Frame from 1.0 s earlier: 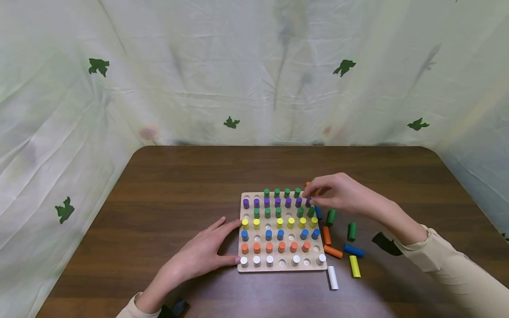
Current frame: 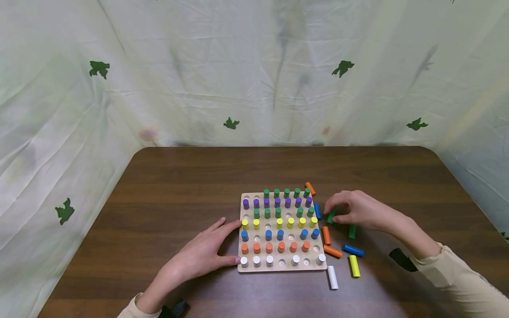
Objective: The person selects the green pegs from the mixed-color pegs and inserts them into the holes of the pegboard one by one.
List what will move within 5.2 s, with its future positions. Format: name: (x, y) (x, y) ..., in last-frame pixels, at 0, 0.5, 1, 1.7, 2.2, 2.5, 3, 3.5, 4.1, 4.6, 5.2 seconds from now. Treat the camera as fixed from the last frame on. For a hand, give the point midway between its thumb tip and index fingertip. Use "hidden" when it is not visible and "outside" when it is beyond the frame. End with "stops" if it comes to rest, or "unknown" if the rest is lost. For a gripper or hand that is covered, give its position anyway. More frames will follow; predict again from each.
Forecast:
green peg: (331, 217) (330, 218) (329, 218) (325, 209) (318, 203) (310, 197) (291, 191) (277, 186) (264, 186) (258, 191) (257, 191)
right hand: (321, 218) (319, 224) (318, 222) (317, 210) (310, 204) (303, 198) (284, 193) (268, 187) (256, 187) (251, 189) (250, 191)

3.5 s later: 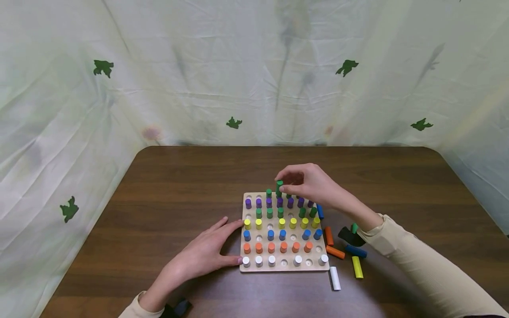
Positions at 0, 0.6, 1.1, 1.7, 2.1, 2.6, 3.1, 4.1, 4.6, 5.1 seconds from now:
green peg: (279, 185) (266, 186) (261, 190) stops
right hand: (270, 187) (258, 187) (254, 189) (252, 191) (252, 193) (251, 192) (261, 186) (299, 207) (319, 218) (336, 228)

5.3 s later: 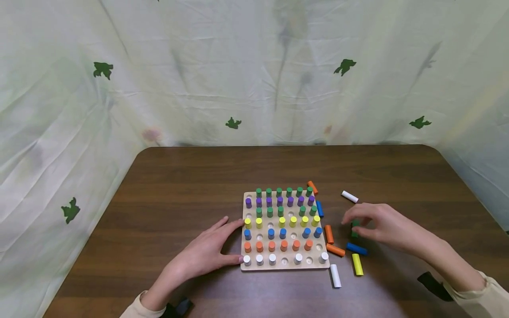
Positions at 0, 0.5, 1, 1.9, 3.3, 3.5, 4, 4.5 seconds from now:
green peg: (355, 230) (355, 231) (356, 231) (341, 213) (276, 186) (270, 184) (257, 183) (250, 189)
right hand: (340, 229) (343, 235) (344, 236) (331, 216) (270, 186) (264, 184) (250, 184) (243, 189)

